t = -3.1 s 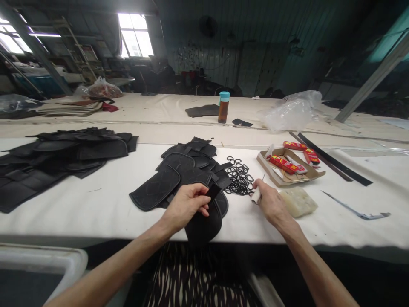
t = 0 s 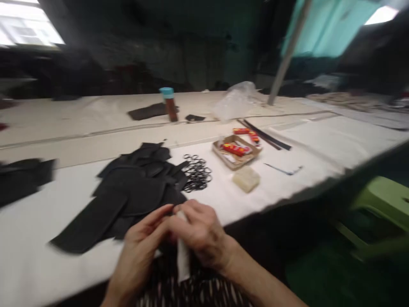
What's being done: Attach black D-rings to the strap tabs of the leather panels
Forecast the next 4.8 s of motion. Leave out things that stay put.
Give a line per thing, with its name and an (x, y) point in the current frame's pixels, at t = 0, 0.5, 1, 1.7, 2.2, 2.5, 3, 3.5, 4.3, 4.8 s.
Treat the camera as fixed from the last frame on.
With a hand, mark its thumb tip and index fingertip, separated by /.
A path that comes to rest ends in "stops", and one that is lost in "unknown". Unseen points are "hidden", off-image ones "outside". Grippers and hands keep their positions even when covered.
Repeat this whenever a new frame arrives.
white-handled awl tool: (183, 246) (199, 231) (197, 218) outside (181, 261) (180, 259) (188, 246) (191, 229) (189, 233) (184, 227)
black leather panel with strap tab: (167, 247) (175, 249) (171, 244) (150, 245) (160, 240) (157, 239) (155, 242) (151, 245) (148, 245) (143, 244)
right hand: (173, 223)/(171, 227) (183, 221)/(188, 219) (174, 212)/(185, 209) (162, 280)/outside (172, 242)/(177, 246) (172, 240)/(179, 245) (177, 234)/(184, 232) (169, 225)/(183, 220) (166, 228)/(180, 224) (160, 227)/(174, 219)

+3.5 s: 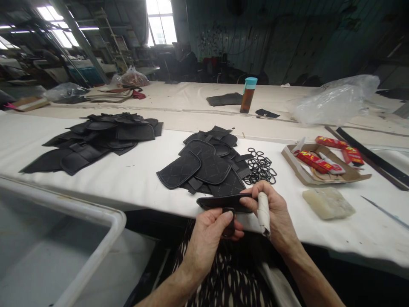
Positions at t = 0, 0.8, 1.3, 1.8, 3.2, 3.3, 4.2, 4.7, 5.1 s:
white-handled awl tool: (263, 212) (262, 214) (260, 207) (251, 196) outside outside (391, 216) (356, 226) (279, 209)
black leather panel with strap tab: (225, 204) (223, 203) (221, 200) (219, 193) (225, 184) (220, 183) (220, 181) (222, 189) (222, 190)
left hand: (232, 210)/(240, 220) (230, 208)/(236, 218) (228, 205)/(234, 210) (226, 197)/(230, 203) (223, 186)/(227, 188) (220, 187)/(225, 187) (223, 186)/(229, 186) (222, 189)/(227, 191) (223, 190)/(229, 193)
right hand: (244, 198)/(255, 200) (242, 199)/(253, 202) (238, 195)/(250, 195) (235, 187)/(244, 187) unknown

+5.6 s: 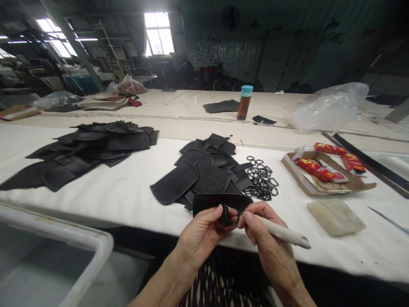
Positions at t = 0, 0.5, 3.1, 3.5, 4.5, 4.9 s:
white-handled awl tool: (273, 229) (267, 259) hidden hidden (275, 203) (293, 200)
black leather panel with strap tab: (222, 206) (223, 207) (116, 156) stops
black leather panel with strap tab: (174, 182) (174, 182) (179, 185) (180, 185) (233, 219) (237, 229)
left hand: (224, 206)/(231, 212) (225, 205)/(230, 212) (167, 215)/(185, 195) (178, 211)/(193, 202) (228, 194)/(232, 196) (236, 198)/(239, 202)
right hand: (246, 214)/(247, 219) (240, 236)/(239, 245) unknown

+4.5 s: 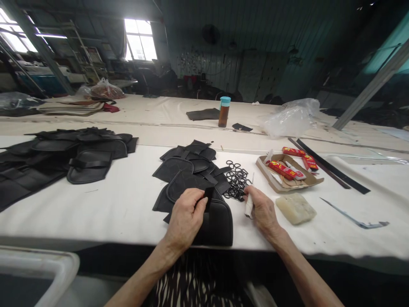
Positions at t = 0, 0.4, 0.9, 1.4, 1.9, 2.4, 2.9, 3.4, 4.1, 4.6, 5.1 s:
white-handled awl tool: (249, 203) (262, 198) (246, 197) (247, 195) (247, 199) (243, 211) (232, 224) (219, 270) (223, 261) (223, 256) (226, 266)
black leather panel with strap tab: (211, 222) (215, 231) (217, 234) (213, 237) (214, 231) (214, 238) (213, 238) (201, 217) (202, 221) stops
black D-ring: hidden (247, 193) (222, 195) (223, 201) (217, 208) (210, 212) hidden hidden hidden hidden hidden
left hand: (205, 198)/(209, 200) (213, 201)/(216, 205) (215, 207)/(220, 208) (216, 210)/(223, 214) (214, 212)/(225, 216) (213, 210)/(218, 205) (212, 211)/(212, 205) (203, 217)/(213, 234) (206, 224)/(213, 237) (211, 233)/(219, 243) (206, 229)/(216, 243)
right hand: (248, 200)/(243, 196) (249, 190)/(251, 192) (227, 193)/(232, 194) (228, 201)/(234, 200) (226, 209)/(230, 205) (222, 206)/(228, 205) (217, 209)/(223, 211) (213, 245)/(207, 264) (216, 239)/(218, 242) (214, 235)/(218, 241) (219, 239)/(222, 242)

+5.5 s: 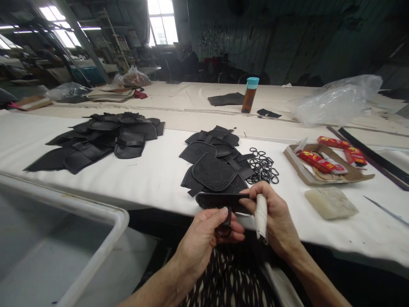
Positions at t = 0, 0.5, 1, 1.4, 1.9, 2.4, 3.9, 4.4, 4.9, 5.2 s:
white-handled awl tool: (261, 216) (258, 200) (259, 202) (259, 204) (290, 205) outside hidden (268, 200) (259, 196) (254, 197)
black leather panel with strap tab: (224, 202) (227, 195) (229, 195) (229, 195) (231, 198) (236, 179) (218, 182) (214, 181) stops
left hand: (228, 207)/(236, 220) (230, 202)/(233, 209) (230, 203)/(235, 214) (229, 204)/(234, 214) (229, 202)/(233, 211) (226, 186)/(229, 187) (216, 187)/(220, 189) stops
right hand: (243, 199)/(251, 203) (241, 193)/(247, 191) (241, 194)/(248, 193) (240, 194)/(248, 194) (266, 196)/(273, 193) (386, 212)/(371, 217) unknown

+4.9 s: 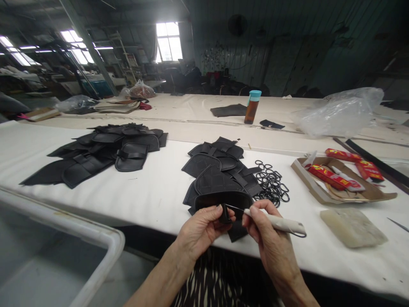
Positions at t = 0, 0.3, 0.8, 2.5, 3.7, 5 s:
white-handled awl tool: (275, 222) (268, 222) (290, 247) (336, 270) (283, 207) (290, 207)
black leather panel with strap tab: (224, 205) (223, 204) (223, 205) (102, 122) stops
black leather panel with strap tab: (216, 181) (216, 181) (216, 181) (217, 187) (219, 191) (243, 233)
left hand: (225, 208)/(229, 211) (224, 207)/(228, 210) (223, 204)/(228, 210) (204, 210)/(217, 196) (191, 213)/(209, 196) (250, 201)/(254, 205)
right hand: (252, 207)/(254, 216) (247, 210)/(248, 217) (255, 234)/(260, 235) (299, 242)/(299, 243) (281, 210)/(277, 199) (274, 195)/(275, 193)

